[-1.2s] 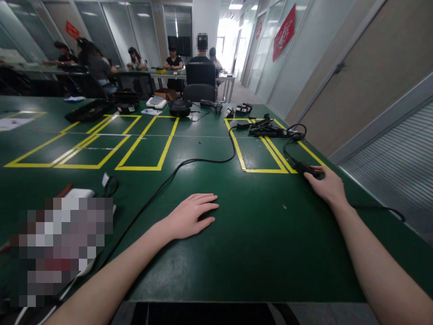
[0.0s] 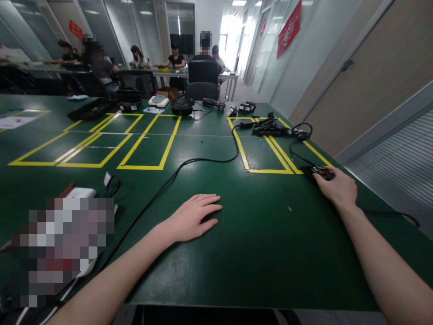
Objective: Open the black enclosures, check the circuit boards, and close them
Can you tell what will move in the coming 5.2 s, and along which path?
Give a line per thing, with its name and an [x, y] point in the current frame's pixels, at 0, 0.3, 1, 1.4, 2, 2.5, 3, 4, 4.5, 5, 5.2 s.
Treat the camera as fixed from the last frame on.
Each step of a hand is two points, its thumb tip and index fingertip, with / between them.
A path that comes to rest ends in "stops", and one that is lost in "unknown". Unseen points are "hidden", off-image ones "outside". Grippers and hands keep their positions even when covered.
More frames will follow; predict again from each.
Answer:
circuit board with black power cable: hidden [311, 174] [221, 226] [221, 216] [221, 215] [221, 219] [221, 215] [219, 212] [222, 227] [220, 217] [220, 218]
black enclosure base: [302, 173] [299, 173] [225, 240] [222, 235] [222, 235] [222, 235] [222, 235] [222, 235] [222, 235] [221, 224] [221, 224]
black enclosure lid: [299, 169] [296, 170] [213, 216] [218, 199] stops
left hand: [216, 221]/[223, 210] [216, 221]/[223, 210] [224, 248]/[211, 225] [216, 228]/[218, 208] [211, 223]/[220, 205] [214, 232]/[220, 210] [216, 217]/[217, 208] [205, 211]/[208, 211] [203, 226]/[207, 229] [206, 217]/[208, 218] [205, 217]/[208, 218]

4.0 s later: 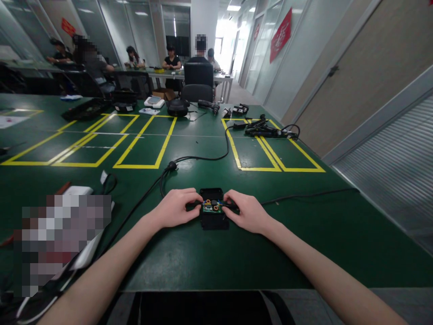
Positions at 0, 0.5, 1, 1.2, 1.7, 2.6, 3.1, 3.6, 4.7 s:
circuit board with black power cable: [212, 208] [215, 221] [213, 212] [213, 213] [213, 212] [213, 214] [213, 214] hidden hidden
black enclosure lid: [212, 193] [212, 193] [212, 193] [212, 193] [212, 193] [212, 197] [214, 202] [211, 210] [213, 211]
left hand: [199, 207]/[202, 207] [197, 221]/[201, 223] [199, 212]/[201, 213] [199, 212]/[202, 213] [201, 210]/[203, 212] [200, 201]/[205, 194] [196, 199]/[205, 197] [207, 224]/[213, 205] [206, 217]/[210, 209]
right hand: [225, 206]/[226, 204] [226, 219]/[229, 221] [224, 212]/[224, 211] [225, 211]/[224, 213] [225, 204]/[223, 209] [224, 201]/[219, 191] [225, 206]/[218, 201] [225, 215]/[218, 210] [217, 217]/[214, 209]

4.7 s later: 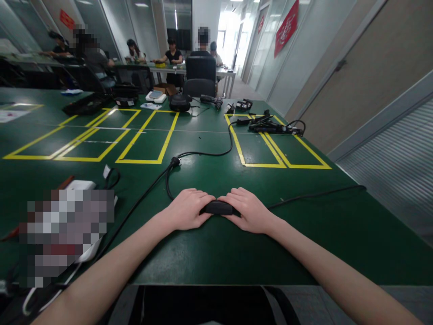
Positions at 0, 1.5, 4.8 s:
left hand: [210, 212]/[214, 205] [218, 214]/[217, 206] [216, 211]/[216, 211]

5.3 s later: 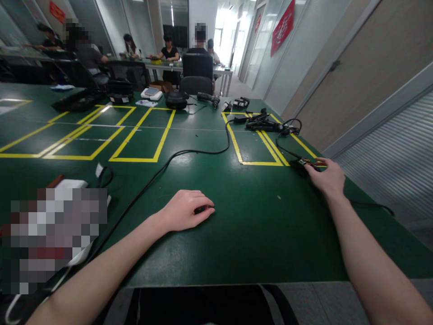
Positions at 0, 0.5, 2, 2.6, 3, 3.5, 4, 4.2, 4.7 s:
circuit board with black power cable: [306, 162] hidden [219, 211] [221, 219] [216, 214] [216, 209] [214, 210] [214, 208] [214, 205]
black enclosure base: [300, 168] hidden [217, 226] [217, 226] [215, 223] [214, 227] stops
black enclosure lid: [297, 163] hidden [213, 198] [210, 196] [212, 191] stops
left hand: [213, 209]/[213, 210] [213, 210]/[213, 210] [213, 223]/[210, 204] [210, 233]/[211, 203] [211, 226]/[213, 203] [207, 228]/[211, 198] [203, 215]/[209, 202] [202, 211]/[209, 203] [197, 207]/[197, 207]

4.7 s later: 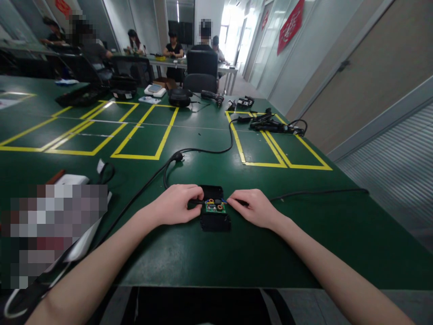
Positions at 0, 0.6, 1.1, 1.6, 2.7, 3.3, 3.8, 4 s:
circuit board with black power cable: [215, 206] [214, 216] [213, 213] stops
black enclosure base: [216, 223] [216, 223] [213, 220] [214, 219] stops
left hand: [198, 206]/[197, 207] [199, 219]/[193, 217] [197, 216]/[192, 217] [195, 215]/[190, 218] [204, 210]/[193, 213] [204, 208]/[200, 190] [203, 204]/[205, 191] [201, 203]/[204, 195]
right hand: [227, 200]/[231, 209] [225, 209]/[227, 214] [226, 220]/[230, 215] [224, 223]/[234, 218] [222, 200]/[223, 202] [222, 196]/[221, 190] stops

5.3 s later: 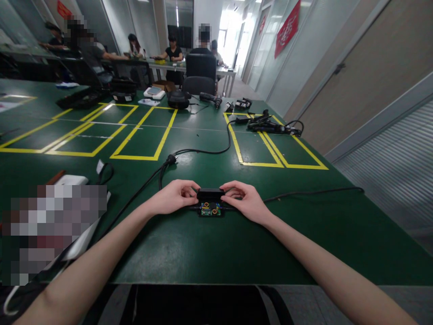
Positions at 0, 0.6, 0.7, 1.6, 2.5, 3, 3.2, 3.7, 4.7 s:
black enclosure lid: [210, 195] [211, 199] [211, 199] [212, 206] [211, 204] [210, 204] [209, 203] [211, 208] [217, 206]
left hand: [200, 203]/[201, 197] [194, 192]/[201, 198] [194, 192]/[201, 198] [205, 200]/[203, 201] [203, 218]/[202, 205] [202, 210]/[204, 205] [207, 211]/[203, 208] [211, 218]/[210, 202] [210, 214]/[205, 206]
right hand: [221, 198]/[219, 191] [228, 195]/[218, 190] [228, 192]/[218, 190] [225, 193]/[220, 198] [219, 213]/[216, 205] [212, 213]/[211, 204] [213, 213]/[213, 204] [216, 212]/[210, 202] [217, 216]/[209, 201]

